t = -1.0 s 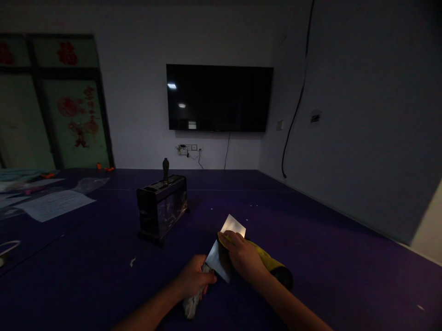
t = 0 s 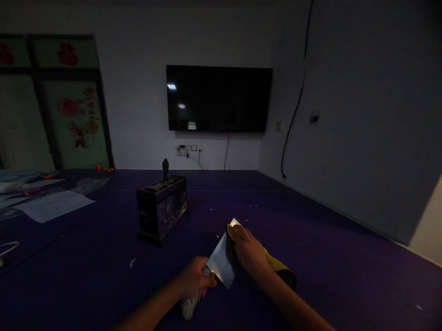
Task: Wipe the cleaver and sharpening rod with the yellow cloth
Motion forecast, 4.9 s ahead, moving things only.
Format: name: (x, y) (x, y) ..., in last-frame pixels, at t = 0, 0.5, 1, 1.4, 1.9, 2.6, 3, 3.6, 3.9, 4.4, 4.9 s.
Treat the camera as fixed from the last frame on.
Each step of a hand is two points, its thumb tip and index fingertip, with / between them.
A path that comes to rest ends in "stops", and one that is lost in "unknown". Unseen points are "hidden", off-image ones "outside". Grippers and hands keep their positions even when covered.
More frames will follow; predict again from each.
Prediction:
steel cleaver: (219, 260) (220, 260) (221, 261) (221, 261) (217, 258) (212, 244) (206, 236) (226, 241) (223, 241) (216, 239) (208, 238)
yellow cloth with dark backing: (271, 263) (272, 262) (275, 263) (275, 263) (268, 260) (263, 258) (265, 262) (262, 273) (263, 273) (249, 284) (264, 263)
left hand: (217, 285)/(213, 280) (218, 285)/(213, 281) (219, 287)/(212, 280) (219, 288)/(213, 281) (217, 282)/(212, 277) (211, 268)/(209, 266) (202, 266)/(205, 261) (210, 275)/(210, 266) (222, 282)/(214, 270) (220, 276)/(216, 278) (219, 274)/(215, 273)
right hand: (240, 242)/(227, 228) (242, 241)/(229, 227) (247, 236)/(236, 221) (247, 236)/(237, 222) (237, 244)/(224, 232) (229, 260)/(219, 249) (220, 262)/(222, 256) (227, 248)/(227, 262) (230, 244)/(224, 254) (227, 243)/(222, 252) (230, 253)/(222, 244)

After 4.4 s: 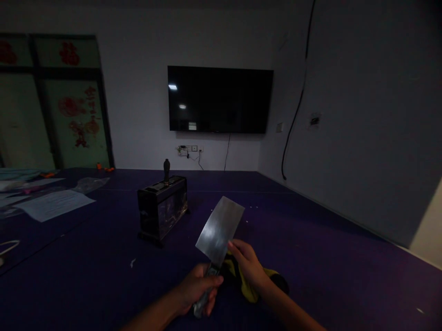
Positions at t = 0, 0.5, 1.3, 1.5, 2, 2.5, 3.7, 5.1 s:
yellow cloth with dark backing: (250, 285) (265, 265) (258, 262) stops
right hand: (228, 244)/(223, 253) (231, 254)/(223, 245) (224, 259)/(210, 252) (221, 261)/(209, 256) (220, 262)/(209, 258) (228, 252)/(214, 248) (220, 262)/(209, 257) (225, 257)/(212, 252)

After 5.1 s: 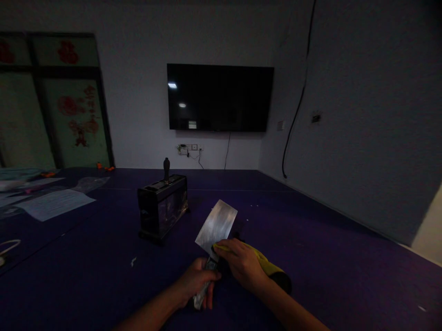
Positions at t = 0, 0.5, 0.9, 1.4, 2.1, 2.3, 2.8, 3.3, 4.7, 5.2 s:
yellow cloth with dark backing: (262, 262) (263, 263) (269, 265) (263, 262) (264, 263) (269, 265) (272, 266) (265, 262) stops
left hand: (220, 273)/(217, 272) (221, 275)/(218, 274) (222, 277)/(218, 277) (221, 277)/(219, 276) (221, 276)/(219, 277) (223, 277)/(219, 278) (224, 279)/(218, 278) (223, 277)/(220, 278) (224, 278)/(221, 284) (224, 278)/(220, 285)
right hand: (226, 256)/(213, 250) (229, 253)/(215, 248) (235, 247)/(220, 240) (229, 255)/(215, 245) (227, 254)/(215, 251) (231, 249)/(219, 244) (239, 244)/(224, 234) (229, 250)/(217, 247) (224, 256)/(213, 255) (226, 253)/(215, 252)

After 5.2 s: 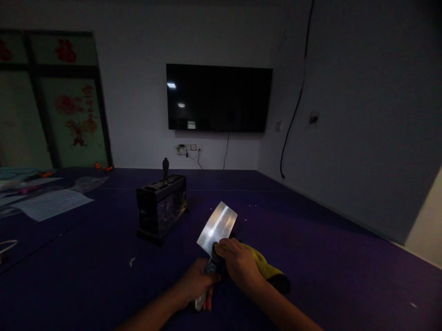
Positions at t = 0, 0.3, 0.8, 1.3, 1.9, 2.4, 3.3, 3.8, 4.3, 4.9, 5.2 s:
yellow cloth with dark backing: (260, 262) (257, 262) (268, 266) (258, 260) (266, 264) (270, 265) (263, 263) (269, 265) (272, 265) (266, 262) (265, 263)
left hand: (222, 278)/(218, 285) (223, 276)/(218, 288) (220, 280)/(217, 281) (220, 269)/(216, 271) (221, 276)/(216, 275) (221, 279)/(216, 277) (219, 278)/(217, 278) (221, 278)/(216, 278) (223, 284)/(218, 281) (219, 277)/(215, 274) (220, 276)/(216, 275)
right hand: (224, 253)/(213, 252) (219, 260)/(209, 260) (234, 245)/(221, 241) (224, 258)/(211, 259) (232, 247)/(219, 244) (239, 241)/(226, 233) (229, 251)/(216, 248) (235, 245)/(221, 240) (243, 238)/(232, 227) (233, 247)/(219, 241) (232, 248)/(219, 242)

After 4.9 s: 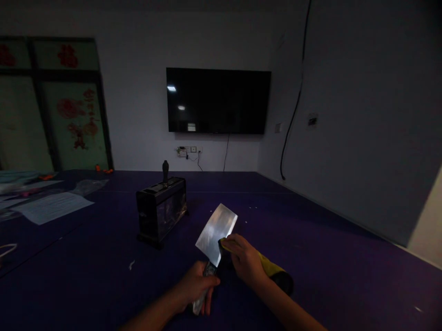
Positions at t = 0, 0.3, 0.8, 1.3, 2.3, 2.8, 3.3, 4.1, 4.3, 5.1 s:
steel cleaver: (213, 243) (214, 243) (219, 247) (217, 246) (214, 245) (219, 248) (218, 248) (218, 247) (219, 249) (220, 250)
yellow cloth with dark backing: (266, 265) (265, 266) (276, 267) (273, 265) (264, 265) (275, 266) stops
left hand: (219, 280)/(215, 278) (220, 279)/(216, 279) (224, 288)/(219, 287) (222, 284)/(218, 280) (220, 285)/(218, 284) (224, 289)/(219, 286) (221, 291)/(218, 288) (223, 287)/(218, 283) (225, 291)/(219, 289) (225, 293)/(219, 291)
right hand: (233, 249)/(219, 244) (232, 250)/(219, 245) (246, 238)/(235, 227) (243, 242)/(230, 231) (230, 252)/(217, 247) (247, 239)/(235, 226) (250, 236)/(241, 222) (246, 240)/(234, 229) (249, 237)/(239, 224) (247, 238)/(235, 227)

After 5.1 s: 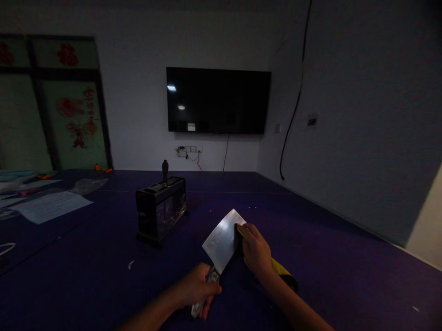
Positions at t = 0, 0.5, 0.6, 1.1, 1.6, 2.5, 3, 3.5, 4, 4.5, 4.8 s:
yellow cloth with dark backing: (275, 266) (270, 265) (270, 265) (279, 267) (273, 265) (258, 263) (258, 263) (263, 264) (259, 263) (261, 265) (264, 266)
left hand: (224, 292)/(219, 290) (221, 290)/(218, 295) (220, 289)/(218, 291) (221, 295)/(216, 297) stops
right hand: (246, 237)/(235, 226) (238, 246)/(225, 238) (239, 245)/(225, 238) (252, 234)/(243, 224) (240, 244)/(228, 234) (223, 265)/(209, 263) (223, 265)/(210, 263) (228, 255)/(214, 251) (225, 260)/(211, 255) (226, 256)/(213, 249) (231, 251)/(217, 241)

